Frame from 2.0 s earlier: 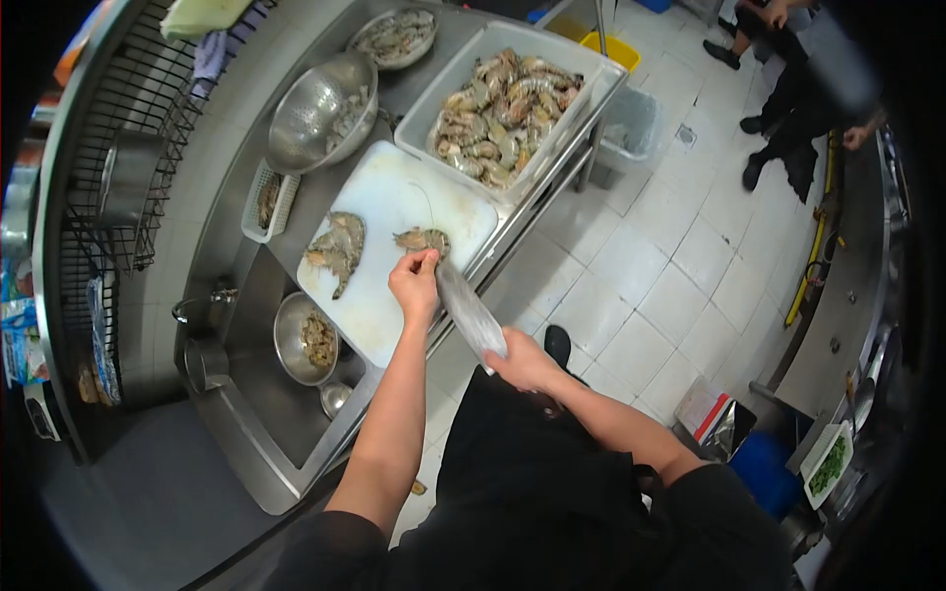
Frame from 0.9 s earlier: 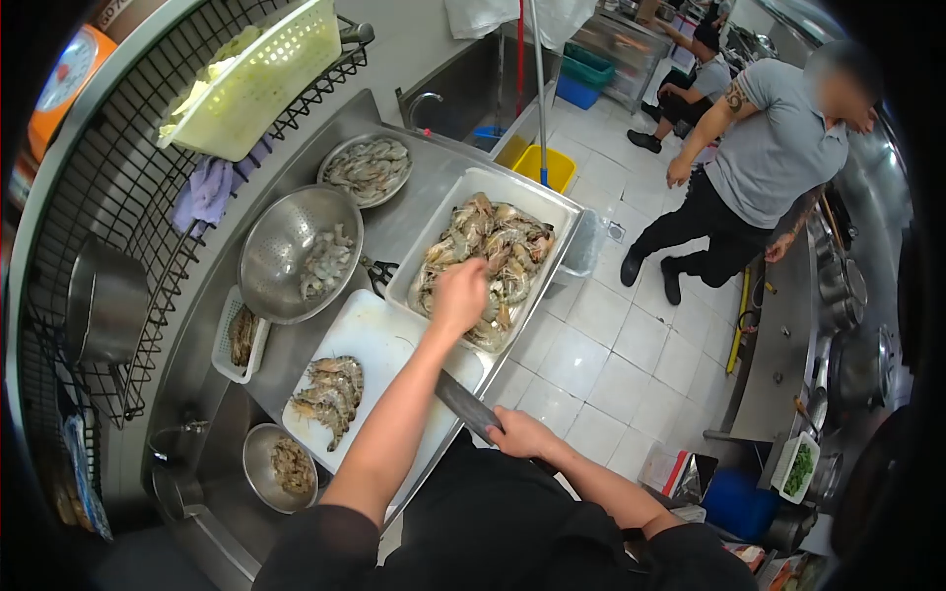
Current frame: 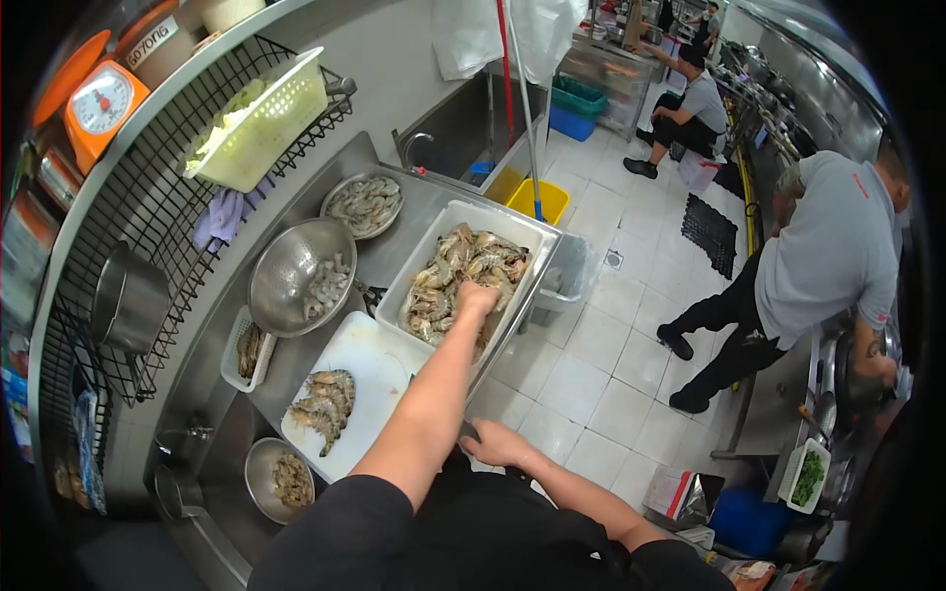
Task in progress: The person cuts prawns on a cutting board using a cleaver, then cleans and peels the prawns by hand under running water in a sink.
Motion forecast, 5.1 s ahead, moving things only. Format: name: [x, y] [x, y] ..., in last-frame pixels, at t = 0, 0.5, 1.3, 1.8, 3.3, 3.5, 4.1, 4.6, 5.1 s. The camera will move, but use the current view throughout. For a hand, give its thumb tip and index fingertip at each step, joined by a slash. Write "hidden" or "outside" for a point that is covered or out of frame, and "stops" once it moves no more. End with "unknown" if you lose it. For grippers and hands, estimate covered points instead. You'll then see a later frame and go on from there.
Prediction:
steel cleaver with dark handle: [466, 430] [452, 416] [449, 419] [463, 416] stops
raw tiger prawn: hidden hidden [462, 279] [407, 386] hidden hidden hidden hidden hidden
raw tiger prawn: hidden hidden hidden hidden hidden [417, 274] [416, 399] stops
left hand: [495, 287]/[483, 283] [397, 306]/[399, 295] [460, 285]/[458, 272] [413, 399]/[400, 379] [433, 304]/[440, 287] [420, 280]/[420, 261] [415, 380]/[417, 380] [368, 362]/[366, 368] [289, 542]/[260, 521]
right hand: [463, 435]/[473, 428] [473, 436]/[479, 441] [472, 442]/[479, 439] [483, 437]/[485, 440] stops

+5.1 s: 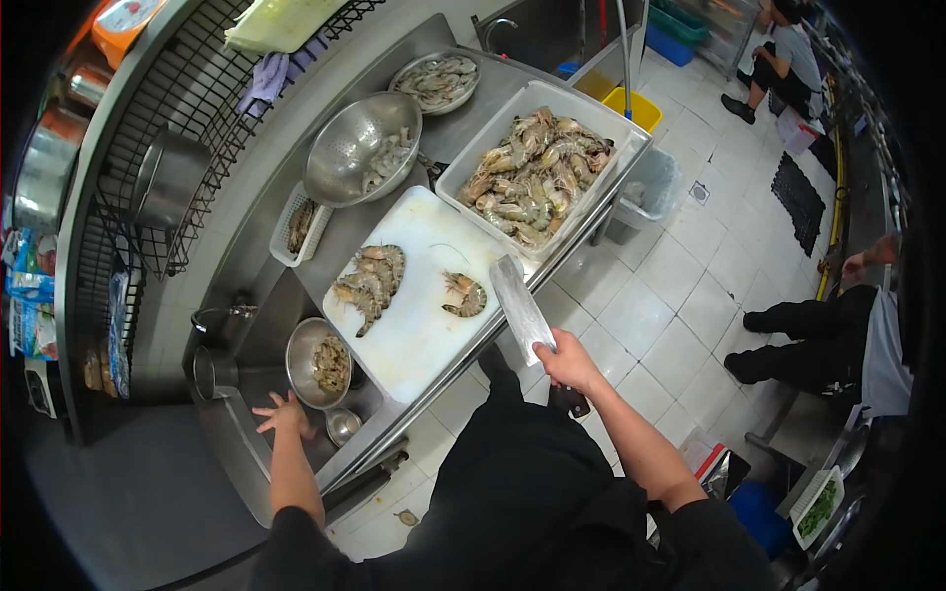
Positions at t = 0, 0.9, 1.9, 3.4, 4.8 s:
steel cleaver with dark handle: [522, 309] [509, 290] [508, 293] [511, 297] [496, 301]
left hand: [309, 427]/[285, 403] [464, 255]/[459, 261] [468, 257]/[465, 263] [472, 256]/[467, 260] [457, 269]/[452, 271]
right hand: [534, 341]/[538, 344] [517, 315]/[523, 323] [514, 325]/[524, 324] [520, 328]/[527, 329] [503, 339]/[513, 338]

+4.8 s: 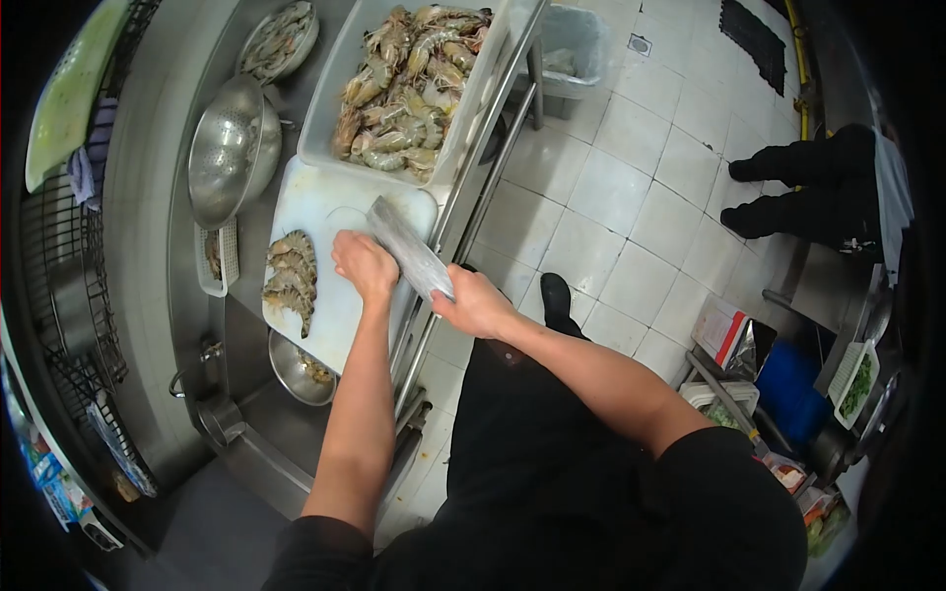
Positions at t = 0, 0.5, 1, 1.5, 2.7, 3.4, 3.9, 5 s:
steel cleaver with dark handle: [412, 251] [413, 259] [398, 245] [391, 231] [471, 311] [395, 243] [414, 255] [433, 255]
raw tiger prawn: hidden hidden [385, 255] [378, 245] [364, 248] [298, 226] stops
left hand: [361, 231]/[359, 233] [361, 231]/[360, 234] [336, 224]/[341, 226] [379, 270]/[376, 266] [382, 253]/[351, 236] [320, 109]/[326, 106] [449, 88]/[468, 65] [365, 234]/[358, 210]
right hand: [434, 293]/[450, 285] [430, 298]/[446, 289] [411, 282]/[424, 280] [405, 273]/[417, 267] [500, 348]/[513, 330] [434, 277]/[453, 266] [438, 280]/[455, 266] [458, 289]/[468, 285]

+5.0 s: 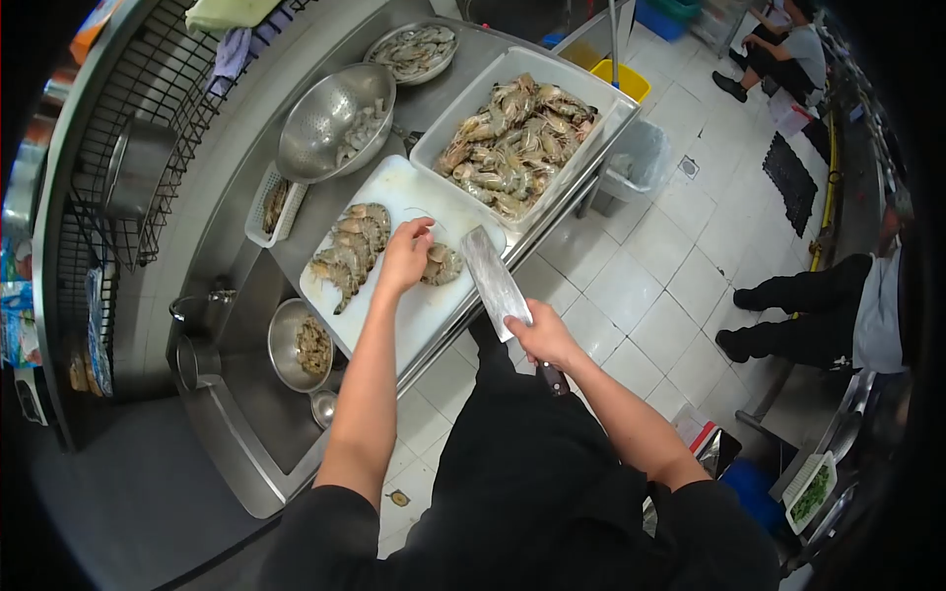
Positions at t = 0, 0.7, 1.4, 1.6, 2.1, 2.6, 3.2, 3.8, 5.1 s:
steel cleaver with dark handle: [495, 282] [496, 271] [489, 273] [487, 272] [480, 261] [488, 291] [482, 294] [475, 271] [489, 332]
left hand: [440, 246]/[441, 224] [452, 224]/[441, 230] [443, 231]/[438, 236] [445, 230]/[438, 236] [444, 231]/[440, 239] [442, 234]/[439, 240] [442, 235]/[438, 240] [424, 235]/[423, 243] [444, 280]/[439, 283]
right hand: [508, 315]/[513, 317] [503, 302]/[506, 307] [498, 307]/[505, 309] [497, 308]/[504, 313] [489, 295]/[500, 296] [495, 328]/[503, 327] [480, 329]/[490, 329] [474, 302]/[484, 303] [504, 363]/[512, 357]

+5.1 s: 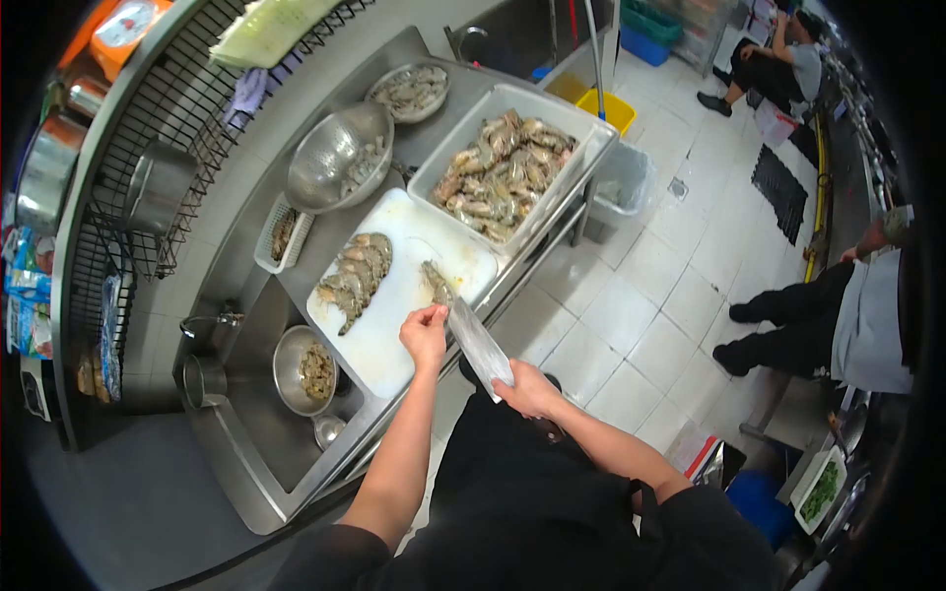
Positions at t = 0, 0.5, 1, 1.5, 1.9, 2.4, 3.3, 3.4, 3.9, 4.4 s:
steel cleaver with dark handle: [480, 347] [503, 306] [469, 290] [469, 294] [493, 300] [492, 301] [468, 294] [473, 306] [466, 305] [461, 295]
raw tiger prawn: [439, 285] [407, 237] [382, 232] stops
raw tiger prawn: hidden hidden hidden hidden [437, 226] [434, 286] [439, 274] [439, 276] [441, 286] [443, 295]
left hand: [440, 302]/[435, 304] [425, 246]/[410, 232] [487, 162]/[493, 160] [492, 169]/[495, 158] [424, 204]/[434, 204] [426, 251]/[430, 250] [429, 261]/[424, 269] [428, 262]/[424, 271] [429, 263]/[427, 273] [419, 262]/[419, 269]
right hand: [495, 375]/[504, 371] [523, 336]/[534, 328] [489, 315]/[502, 313] [492, 325]/[504, 323] [510, 326]/[518, 329] [503, 332]/[509, 334] [476, 327]/[484, 328] [479, 340]/[489, 337] [470, 339]/[483, 338] [458, 328]/[469, 328]

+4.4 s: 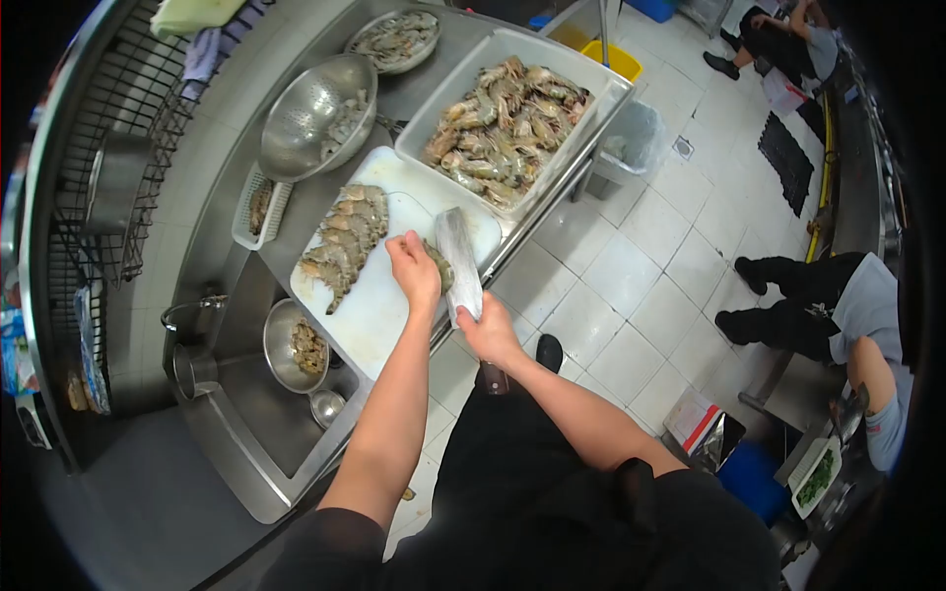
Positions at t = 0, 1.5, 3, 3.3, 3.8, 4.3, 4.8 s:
steel cleaver with dark handle: [461, 266] [513, 319] [500, 271] [495, 271] [477, 265] [468, 262] [467, 259]
raw tiger prawn: [440, 266] [423, 242] [379, 182] stops
raw tiger prawn: hidden hidden [443, 260] [419, 273] [439, 262] [420, 252] [440, 276]
left hand: [412, 230]/[412, 238] [440, 258]/[423, 234] [426, 242]/[436, 229] [376, 237]/[374, 235] [428, 229]/[424, 226] [428, 240]/[418, 239] [422, 240]/[418, 243]
right hand: [458, 304]/[470, 302] [531, 357]/[537, 352] [518, 306]/[523, 306] [512, 306]/[514, 304] [484, 304]/[488, 301] [475, 302]/[480, 298] [471, 300]/[478, 294]

